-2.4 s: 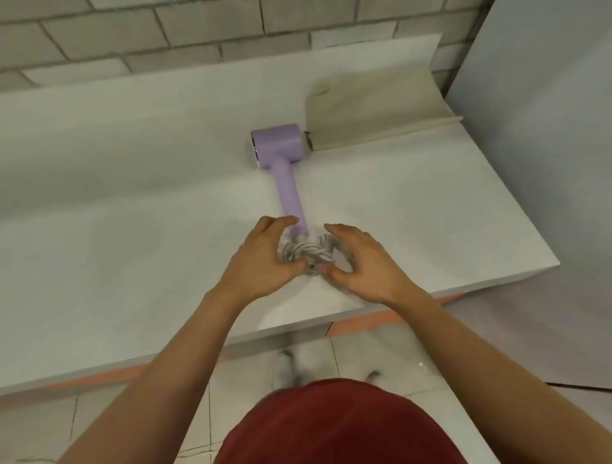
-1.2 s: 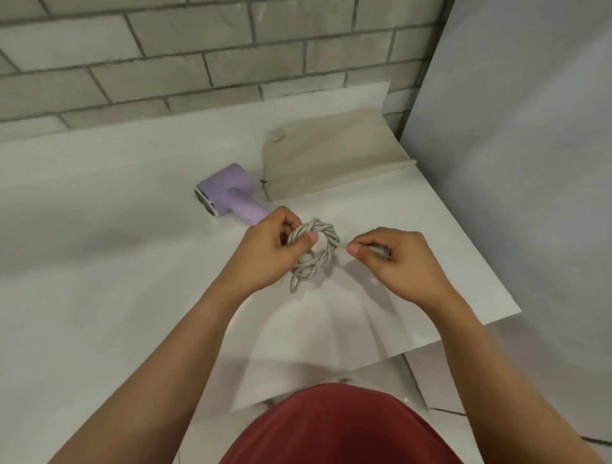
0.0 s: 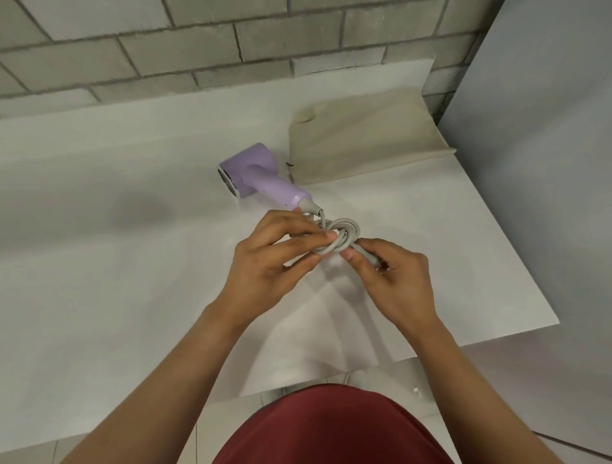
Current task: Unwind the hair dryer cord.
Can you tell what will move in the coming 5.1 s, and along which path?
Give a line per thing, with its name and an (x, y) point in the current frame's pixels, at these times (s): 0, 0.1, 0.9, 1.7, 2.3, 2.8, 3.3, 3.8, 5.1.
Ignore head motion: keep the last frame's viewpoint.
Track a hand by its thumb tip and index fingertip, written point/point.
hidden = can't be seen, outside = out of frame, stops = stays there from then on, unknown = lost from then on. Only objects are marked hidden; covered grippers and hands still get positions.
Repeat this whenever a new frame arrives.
purple hair dryer: (260, 179) (258, 177) (258, 179) (260, 184) (258, 178) (258, 181) (255, 186) (265, 190) (258, 187)
coiled grey power cord: (337, 235) (334, 231) (327, 230) (338, 243) (343, 247) (331, 253) (340, 249) (348, 233) (346, 243)
left hand: (319, 246)/(326, 228) (315, 242)/(320, 225) (313, 212)/(321, 192) (334, 212)/(329, 188) (316, 195)/(318, 176) (300, 197)/(238, 140) (309, 211)/(331, 198) (315, 255)/(339, 255) (318, 224)/(322, 218)
right hand: (347, 249)/(347, 247) (346, 244)/(345, 258) (347, 262)/(348, 237) (344, 240)/(350, 229) (357, 232)/(356, 217) (350, 236)/(340, 224) (359, 228)/(350, 224) (371, 215)/(362, 210) (353, 240)/(347, 238)

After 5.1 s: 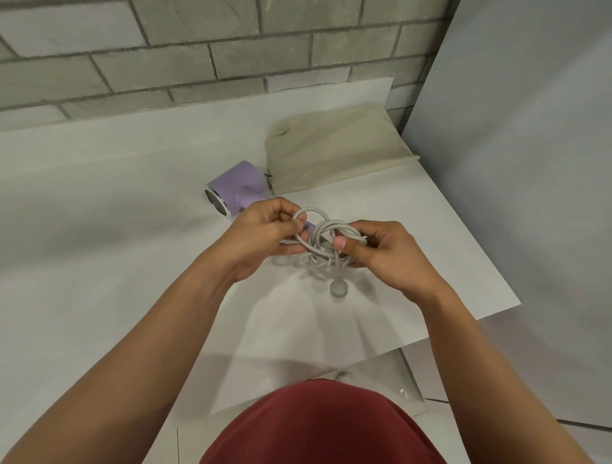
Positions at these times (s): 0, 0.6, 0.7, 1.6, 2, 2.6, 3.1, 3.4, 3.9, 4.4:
purple hair dryer: (244, 192) (239, 187) (240, 186) (239, 187) (239, 189) (268, 203) (251, 204) (253, 203) (245, 194) (243, 190)
coiled grey power cord: (330, 242) (330, 239) (330, 239) (331, 231) (323, 237) (332, 238) (328, 239) (327, 242) (325, 232) (323, 214)
left hand: (302, 226)/(306, 221) (300, 188)/(309, 201) (295, 188)/(303, 201) (308, 197)/(303, 211) (295, 196)/(305, 202) (246, 195)/(251, 193) (271, 278)/(266, 284) (282, 269)/(274, 258) (306, 213)/(314, 202) (301, 216)/(300, 189)
right hand: (337, 238)/(330, 237) (335, 232)/(328, 233) (335, 232)/(329, 232) (339, 222)/(328, 225) (335, 232)/(330, 212) (351, 222)/(342, 215) (345, 228)/(335, 213) (338, 237)/(329, 218) (338, 225)/(365, 211) (325, 237)/(329, 251)

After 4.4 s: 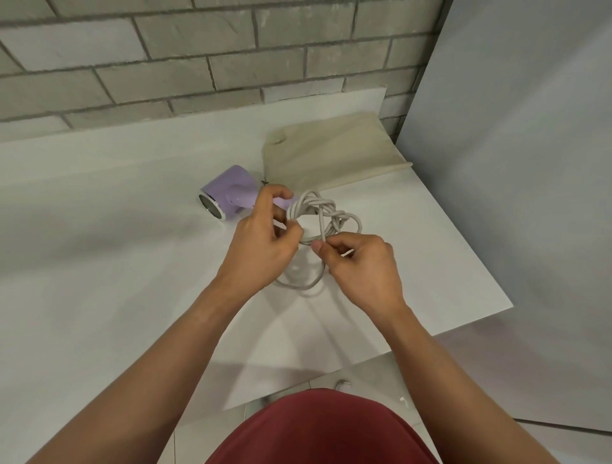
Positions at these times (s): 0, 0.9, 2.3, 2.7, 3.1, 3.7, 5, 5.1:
purple hair dryer: (238, 195) (243, 199) (234, 185) (232, 191) (231, 186) (289, 225) (257, 208) (257, 207)
coiled grey power cord: (316, 218) (319, 234) (323, 250) (327, 243) (323, 253) (329, 253) (334, 248) (337, 250)
left hand: (294, 220)/(293, 194) (307, 238)/(325, 207) (314, 224)/(319, 229) (322, 168)/(324, 169) (328, 218)/(331, 205) (298, 199)/(321, 163) (275, 265)/(272, 272) (270, 244)/(271, 269)
right hand: (318, 241)/(321, 254) (318, 238)/(333, 215) (333, 244)/(323, 237) (332, 236)/(328, 224) (330, 244)/(319, 238) (336, 243)/(324, 235) (344, 231)/(332, 221) (345, 231)/(336, 219)

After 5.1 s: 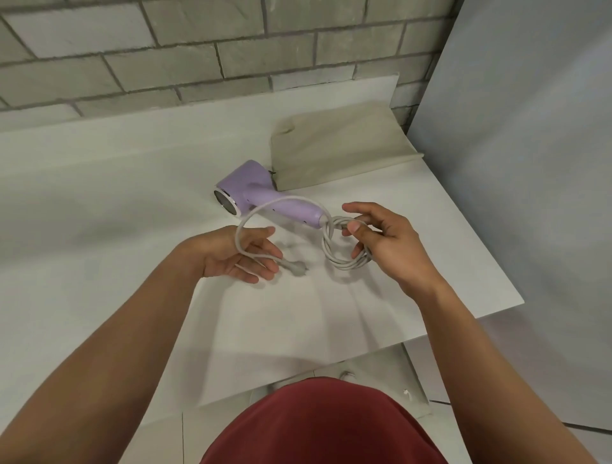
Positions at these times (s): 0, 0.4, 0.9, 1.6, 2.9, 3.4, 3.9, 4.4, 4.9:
purple hair dryer: (263, 196) (266, 196) (247, 186) (249, 188) (250, 194) (252, 195) (251, 197) (249, 201) (250, 202)
coiled grey power cord: (343, 241) (345, 242) (346, 238) (359, 220) (348, 240) (357, 236) (351, 234) (358, 231) (351, 232)
left hand: (276, 234)/(277, 259) (252, 212)/(257, 199) (326, 226)/(331, 210) (323, 212)/(333, 199) (340, 221)/(344, 222) (333, 226)/(340, 230) (335, 214)/(335, 228) (333, 219)/(338, 229) (341, 214)/(337, 217)
right hand: (351, 222)/(342, 209) (352, 220)/(340, 218) (345, 220)/(340, 215) (371, 208)/(363, 191) (356, 211)/(356, 211) (372, 200)/(375, 202) (357, 213)/(349, 197) (388, 172)/(388, 170) (365, 210)/(360, 187)

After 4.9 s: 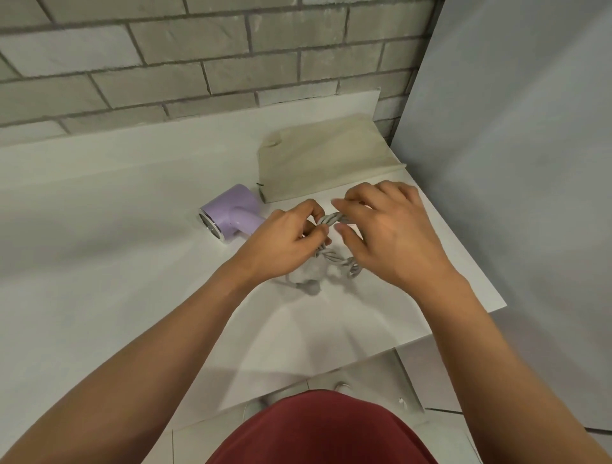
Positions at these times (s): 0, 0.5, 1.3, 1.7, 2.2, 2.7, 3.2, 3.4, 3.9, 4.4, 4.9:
purple hair dryer: (236, 215) (234, 213) (232, 214) (231, 215) (231, 216) (235, 217) (225, 218) (222, 218) (223, 219) (228, 218) (220, 217)
coiled grey power cord: (336, 242) (343, 222) (342, 231) (337, 238) (341, 236) (342, 244) (331, 251) (329, 259) (323, 267) (322, 261) (315, 260)
left hand: (325, 225)/(322, 227) (320, 212)/(319, 219) (322, 223)/(327, 236) (314, 228)/(309, 245) (323, 230)/(321, 223) (325, 241)/(319, 236) (313, 237)/(311, 234) (310, 247)/(306, 243) (307, 264)/(320, 253) (295, 274)/(310, 262) (319, 250)/(305, 225)
right hand: (348, 220)/(342, 198) (383, 174)/(382, 175) (351, 209)/(352, 204) (383, 192)/(372, 170) (351, 216)/(351, 216) (372, 230)/(376, 234) (404, 216)/(404, 216) (419, 181)/(419, 180) (371, 235)/(367, 237) (334, 264)/(324, 245) (335, 256)/(326, 231)

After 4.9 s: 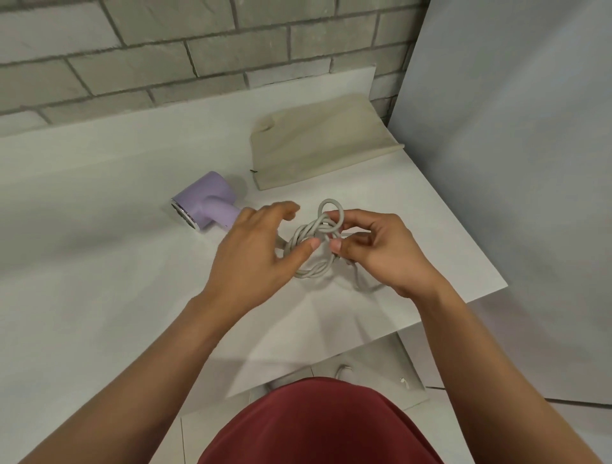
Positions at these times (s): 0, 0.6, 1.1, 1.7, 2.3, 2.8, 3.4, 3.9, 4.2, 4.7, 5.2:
purple hair dryer: (211, 206) (212, 205) (211, 206) (212, 205) (212, 205) (212, 201) (206, 200) (205, 200) (206, 198) (205, 198) (202, 195)
coiled grey power cord: (312, 247) (314, 234) (310, 237) (316, 223) (313, 209) (308, 204) (297, 203) (298, 205) (300, 204) (301, 210) (306, 209)
left hand: (315, 236)/(300, 211) (314, 223)/(303, 213) (302, 224)/(311, 218) (288, 222)/(313, 212) (335, 238)/(325, 229) (330, 230)/(320, 228) (316, 225)/(301, 231) (318, 227)/(299, 232) (318, 225)/(300, 232) (319, 233)/(301, 233) (335, 262)/(313, 218)
right hand: (333, 242)/(322, 217) (317, 248)/(315, 225) (337, 231)/(340, 220) (373, 163)/(361, 152) (365, 175)/(372, 132) (333, 235)/(337, 211) (385, 189)/(370, 179) (349, 198)/(342, 197) (385, 177)/(377, 179) (335, 202)/(333, 204) (356, 195)/(341, 183)

